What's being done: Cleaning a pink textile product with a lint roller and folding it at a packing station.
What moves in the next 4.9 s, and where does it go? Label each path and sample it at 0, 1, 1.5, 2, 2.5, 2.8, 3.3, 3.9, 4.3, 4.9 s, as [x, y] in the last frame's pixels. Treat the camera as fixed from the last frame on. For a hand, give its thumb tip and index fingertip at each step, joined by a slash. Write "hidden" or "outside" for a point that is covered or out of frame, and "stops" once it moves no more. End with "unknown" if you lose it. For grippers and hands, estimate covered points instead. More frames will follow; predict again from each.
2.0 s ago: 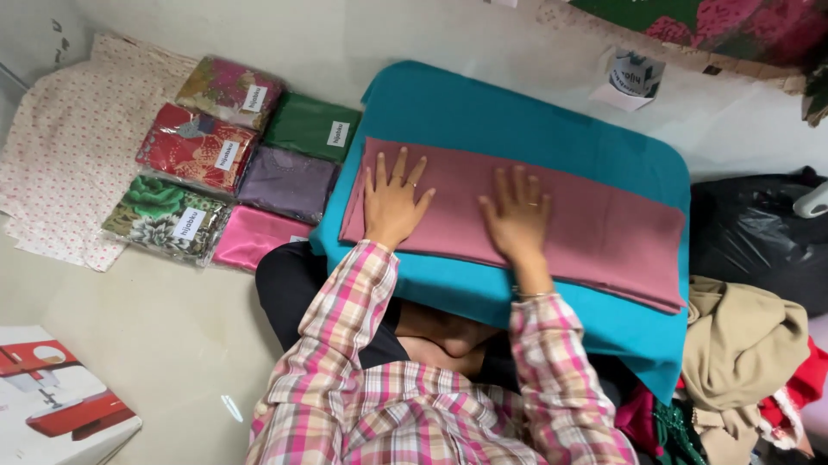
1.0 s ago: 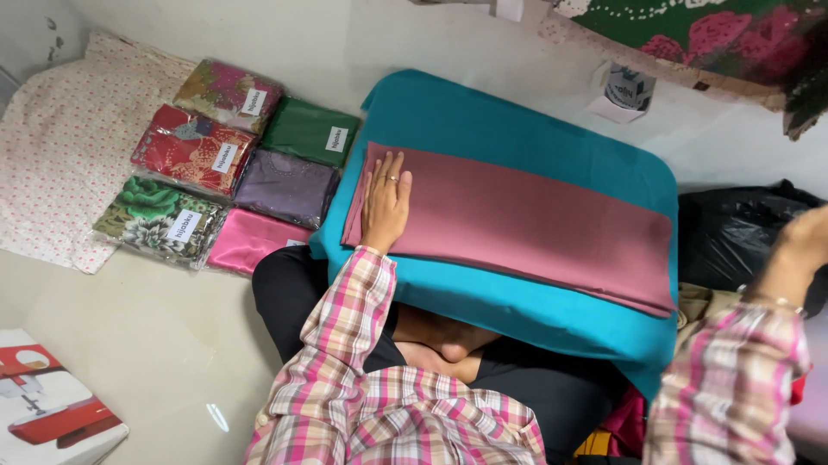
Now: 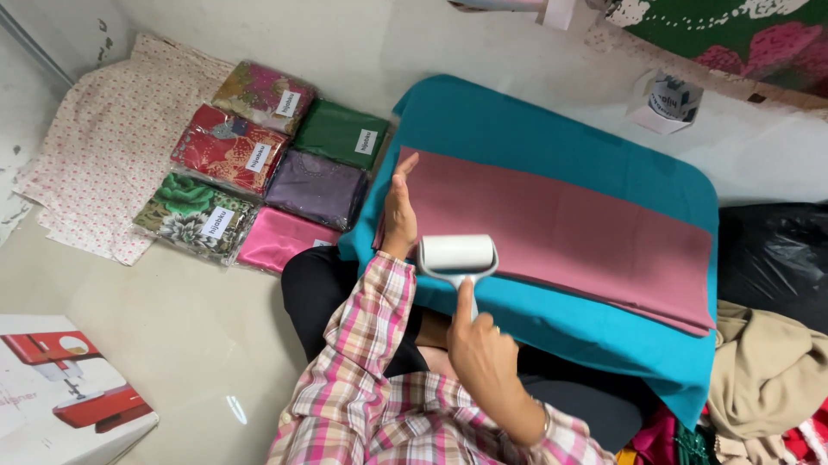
white lint roller: [459, 264] [571, 289] [618, 224] [647, 278] [668, 289] [691, 261] [677, 314] [688, 296] [691, 249] [678, 265]
left hand: [394, 179]/[415, 155] [458, 204]/[442, 171] [457, 208]/[440, 172] stops
right hand: [465, 315]/[468, 275] [555, 339]/[573, 307] [594, 262]/[613, 241] [622, 317]/[644, 297] [634, 328]/[665, 305] [656, 297]/[684, 279] [640, 353]/[670, 334] [653, 335]/[679, 315] [670, 285]/[685, 265] [650, 299]/[666, 282]

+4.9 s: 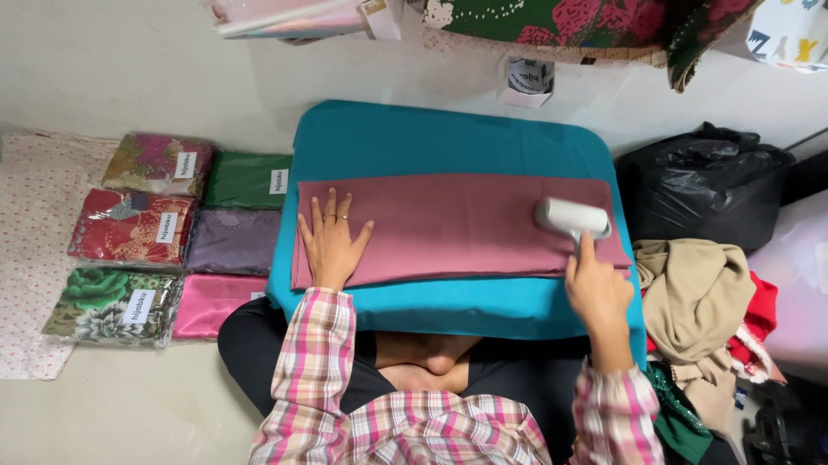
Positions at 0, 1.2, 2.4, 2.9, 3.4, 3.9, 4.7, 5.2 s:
white lint roller: [576, 225] [363, 202] [362, 215] [421, 238] [541, 249] [606, 228] [599, 207] [412, 239]
left hand: [371, 226]/[348, 197] [301, 215]/[321, 191] [302, 215]/[324, 191] [364, 216]/[350, 197] [375, 227]/[350, 196] [376, 227]/[349, 196] [375, 226]/[349, 196] [358, 222]/[344, 196]
right hand: [571, 260]/[583, 240] [375, 248]/[374, 213] [376, 268]/[375, 227] [433, 286]/[434, 248] [539, 293]/[549, 267] [597, 258]/[611, 240] [592, 234]/[603, 219] [461, 268]/[434, 243]

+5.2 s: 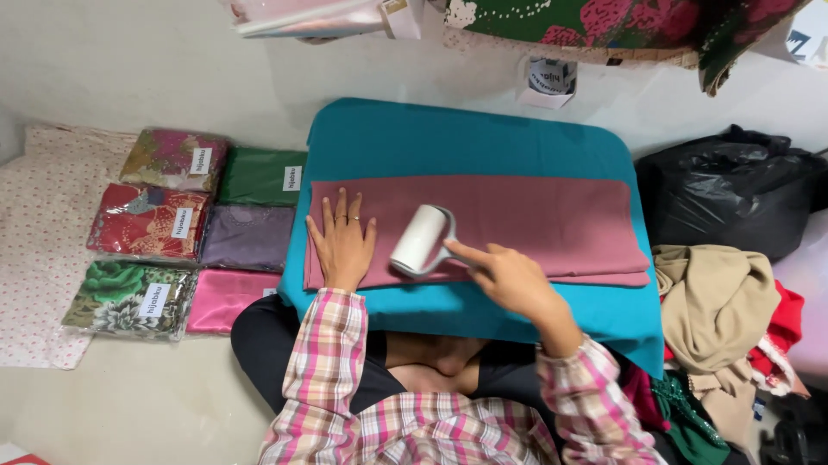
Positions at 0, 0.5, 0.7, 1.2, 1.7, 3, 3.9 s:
pink folded cloth: [476, 230] [476, 230] [476, 230] [476, 230] [476, 230] [476, 230] [482, 270]
white lint roller: [428, 243] [613, 270] [570, 260] [396, 216] [610, 192] [608, 166] [608, 166]
left hand: [372, 221]/[358, 195] [375, 222]/[358, 195] [371, 219]/[351, 195] [357, 213]/[348, 190] [391, 227]/[357, 195] [409, 285]/[405, 249] [286, 161]/[283, 170]
right hand: [477, 272]/[450, 245] [654, 310]/[642, 276] [607, 290]/[591, 257] [428, 257]/[410, 227] [607, 228]/[617, 205] [574, 285]/[574, 260] [686, 220]/[686, 210]

